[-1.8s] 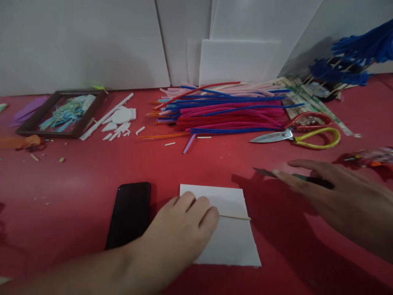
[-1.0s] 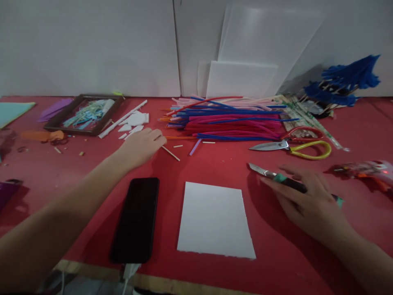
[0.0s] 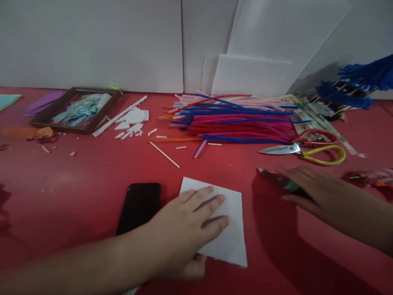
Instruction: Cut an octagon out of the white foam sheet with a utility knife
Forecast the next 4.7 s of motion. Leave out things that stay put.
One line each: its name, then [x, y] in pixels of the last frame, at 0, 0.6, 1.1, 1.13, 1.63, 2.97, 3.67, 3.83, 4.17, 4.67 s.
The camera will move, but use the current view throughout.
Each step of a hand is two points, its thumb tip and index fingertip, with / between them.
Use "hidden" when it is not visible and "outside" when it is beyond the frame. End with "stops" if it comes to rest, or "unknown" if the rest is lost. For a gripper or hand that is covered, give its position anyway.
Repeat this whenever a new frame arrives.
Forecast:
white square foam sheet: [211, 220] [215, 215] stops
black and green utility knife: [298, 190] [279, 226] [271, 223] [271, 224] [272, 225] [283, 236] [291, 242] [292, 242] [281, 228] [273, 224]
left hand: [206, 258]/[228, 222] [231, 258]/[233, 213] [240, 259]/[232, 211] [238, 256]/[232, 211] [234, 247]/[230, 204] [228, 243]/[230, 207] [230, 243]/[230, 205] [230, 243]/[231, 204] [225, 241]/[230, 205] [224, 244]/[230, 203]
right hand: [281, 188]/[269, 176] [273, 218]/[250, 195] [267, 218]/[240, 199] [267, 218]/[239, 199] [268, 221]/[239, 200] [279, 241]/[243, 210] [288, 254]/[249, 214] [289, 251]/[250, 215] [280, 234]/[245, 210] [271, 228]/[237, 210]

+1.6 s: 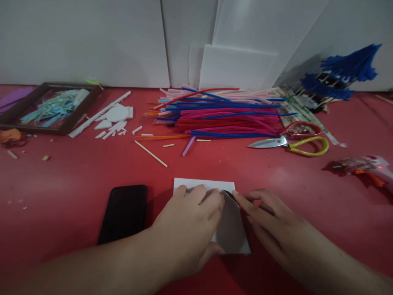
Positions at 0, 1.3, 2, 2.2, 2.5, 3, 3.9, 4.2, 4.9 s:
white square foam sheet: [208, 215] [208, 214] [207, 213] [207, 213] [208, 214] [208, 215] [211, 258] stops
black and green utility knife: [261, 220] [272, 230] [279, 236] [280, 236] [270, 223] [262, 220] [285, 188] [287, 188] [279, 199]
short wooden stick: [203, 140] [203, 140] [203, 140] [203, 140] [203, 140] [203, 140] [203, 140] [205, 141] [221, 210]
left hand: [224, 246]/[220, 202] [219, 242]/[220, 205] [220, 242]/[220, 203] [221, 242]/[221, 202] [215, 240]/[220, 203] [214, 243]/[220, 200] [196, 151]/[197, 148] [197, 135]/[199, 140] [211, 202]/[211, 203]
right hand: [257, 216]/[228, 197] [268, 236]/[233, 207] [277, 247]/[239, 211] [277, 244]/[240, 212] [269, 229]/[235, 207] [260, 224]/[227, 208] [269, 185]/[253, 166] [269, 185]/[253, 166] [265, 192]/[251, 175]

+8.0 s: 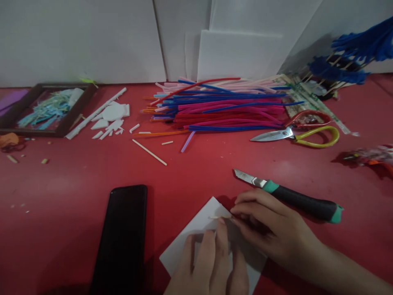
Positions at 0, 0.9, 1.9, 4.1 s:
black and green utility knife: [289, 196] [289, 196] [286, 191] [273, 222]
left hand: [223, 262]/[235, 251] [224, 259]/[234, 255] [226, 253]/[232, 257] [228, 260]/[234, 261]
right hand: [240, 214]/[231, 218] [240, 214]/[230, 223] [289, 193]/[253, 195] [291, 234]/[239, 224]

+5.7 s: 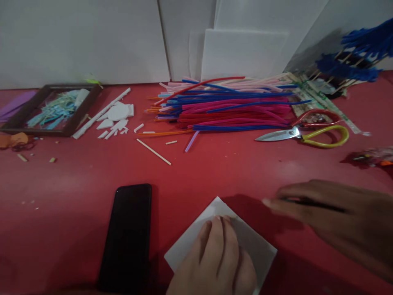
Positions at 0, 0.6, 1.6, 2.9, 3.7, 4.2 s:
white square foam sheet: [220, 252] [220, 252] [210, 259] [225, 157] [208, 175] [237, 130]
black and green utility knife: hidden [297, 168] [307, 181] stops
short wooden stick: [225, 217] hidden [175, 145] stops
left hand: [233, 257]/[240, 249] [193, 173]/[198, 181] [207, 237]/[205, 201] [201, 111]/[203, 110] [200, 130]/[209, 125] [211, 129]/[200, 123]

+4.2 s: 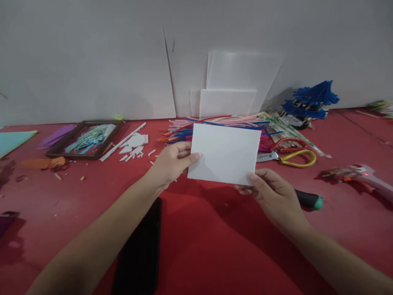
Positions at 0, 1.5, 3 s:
white square foam sheet: [224, 154] [216, 207] [215, 228]
black and green utility knife: [296, 196] [296, 196] [250, 217]
left hand: [208, 154]/[201, 149] [212, 194]/[206, 168] [225, 250]/[221, 206]
right hand: [249, 173]/[245, 178] [237, 192]/[239, 202] [258, 220]/[226, 204]

